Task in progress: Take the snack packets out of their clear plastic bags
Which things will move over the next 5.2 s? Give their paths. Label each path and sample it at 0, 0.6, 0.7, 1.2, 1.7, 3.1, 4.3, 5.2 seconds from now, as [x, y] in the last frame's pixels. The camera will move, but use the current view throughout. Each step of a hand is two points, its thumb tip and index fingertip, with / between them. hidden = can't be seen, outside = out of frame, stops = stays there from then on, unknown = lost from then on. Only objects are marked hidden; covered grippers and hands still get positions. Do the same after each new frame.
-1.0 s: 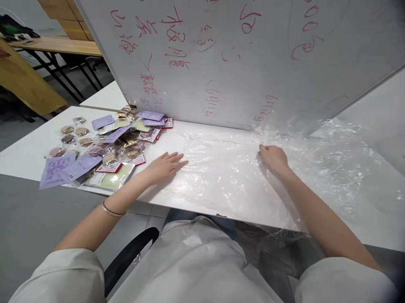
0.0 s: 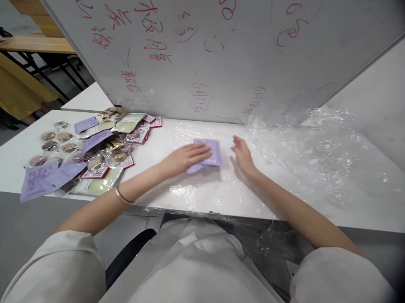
clear plastic sheet: [206, 173] [207, 171] [206, 172] [210, 163] [206, 156] [210, 147] [203, 157] [202, 144]
pair of purple packets: [206, 155] [204, 170] [204, 170] [204, 170] [208, 163] [211, 147] [207, 156] [203, 143]
left hand: [194, 160]/[210, 156] [177, 211]/[188, 192] [174, 204]/[184, 195] [175, 191]/[179, 175] [165, 159]/[163, 160] [182, 144]/[178, 155] [179, 165]/[188, 157] [184, 147]/[184, 153]
right hand: [232, 147]/[231, 132] [238, 215]/[227, 204] [242, 209]/[231, 205] [248, 165]/[252, 175] [256, 168]/[256, 175] [243, 143]/[241, 149] [231, 160]/[220, 149] [222, 149]/[216, 142]

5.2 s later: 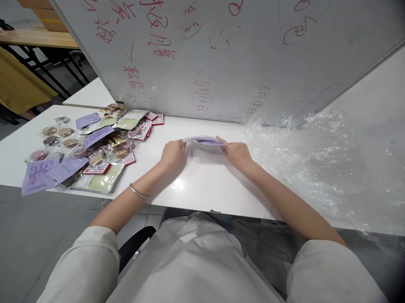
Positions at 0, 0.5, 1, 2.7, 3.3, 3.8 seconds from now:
clear plastic sheet: [204, 142] [208, 144] [217, 145] hidden hidden hidden
pair of purple packets: [205, 141] [209, 144] [218, 145] hidden hidden hidden
clear plastic sheet: hidden hidden hidden [292, 160] [259, 154] [240, 155]
left hand: [186, 145]/[185, 151] [197, 135]/[206, 137] [220, 144]/[219, 138] [224, 150]/[225, 154] [220, 143]/[223, 149] [186, 112]/[184, 120]
right hand: [224, 148]/[218, 140] [231, 139]/[220, 135] [227, 150]/[221, 131] unknown

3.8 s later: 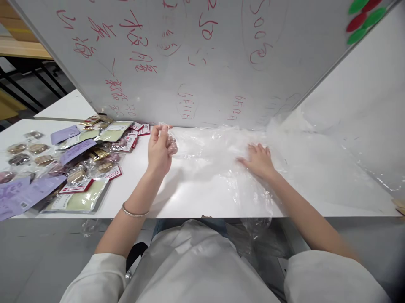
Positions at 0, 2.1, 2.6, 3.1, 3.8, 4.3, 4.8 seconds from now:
clear plastic sheet: [225, 160] [206, 163] [191, 161] [199, 167] [185, 172] [187, 174] [189, 175]
green and silver packet: [114, 131] [114, 131] [114, 131] [114, 131] [114, 131] [119, 127] [159, 130]
left hand: [170, 123]/[169, 131] [144, 129]/[132, 126] unknown
right hand: [237, 158]/[245, 145] [241, 120]/[247, 129] [206, 195]/[213, 201] [223, 93]/[224, 100] [177, 183]/[176, 163] unknown

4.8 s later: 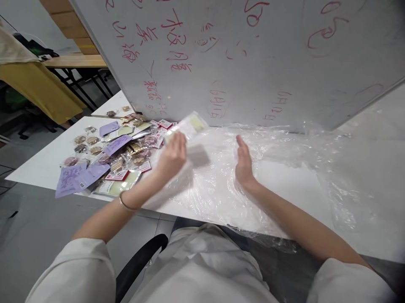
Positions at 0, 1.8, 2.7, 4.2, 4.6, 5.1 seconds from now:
clear plastic sheet: [215, 177] [217, 177] [218, 159] [218, 171] [213, 168] [211, 150]
green and silver packet: [188, 128] [214, 173] [215, 169] [214, 174] [210, 168] [205, 148]
purple packet: [118, 144] [118, 144] [218, 164] [222, 172] [219, 167] [220, 147]
left hand: [181, 151]/[187, 138] [199, 201]/[204, 194] [202, 175]/[217, 162] [195, 170]/[201, 157] [186, 175]/[192, 163] [189, 152]/[194, 146]

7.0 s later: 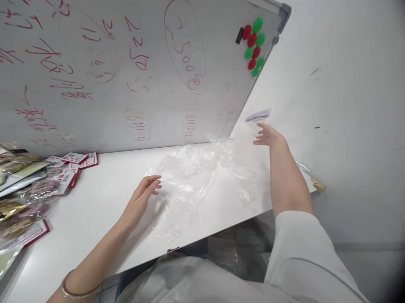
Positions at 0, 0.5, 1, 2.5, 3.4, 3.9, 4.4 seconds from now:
clear plastic sheet: [187, 185] [178, 189] [149, 185] [150, 205] [118, 228] stops
green and silver packet: outside outside outside outside outside [16, 273] [66, 229]
left hand: [156, 180]/[161, 179] [158, 187]/[159, 181] [147, 178]/[143, 177] [146, 183]/[150, 170] outside [31, 243]/outside [78, 215]/[71, 192]
right hand: [259, 116]/[256, 121] [181, 177]/[182, 158] [168, 177]/[164, 190] [153, 223]/[145, 199] [165, 203]/[161, 185] stops

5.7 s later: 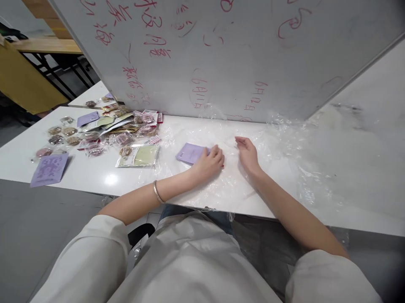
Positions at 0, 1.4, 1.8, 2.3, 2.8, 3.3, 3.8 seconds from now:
clear plastic sheet: [212, 164] [212, 164] [212, 164] [209, 162] [207, 161] [204, 153] [209, 150]
purple packet: [192, 154] [197, 149] [213, 142] [213, 158] stops
clear snack packet with red label: hidden [210, 157] [210, 157] [213, 161] [215, 164] [216, 166] [217, 167]
left hand: [220, 163]/[226, 157] [199, 156]/[189, 148] [192, 148]/[200, 141] [179, 197]/[192, 166] [178, 192]/[187, 186] [169, 152]/[169, 151] [178, 164]/[190, 158]

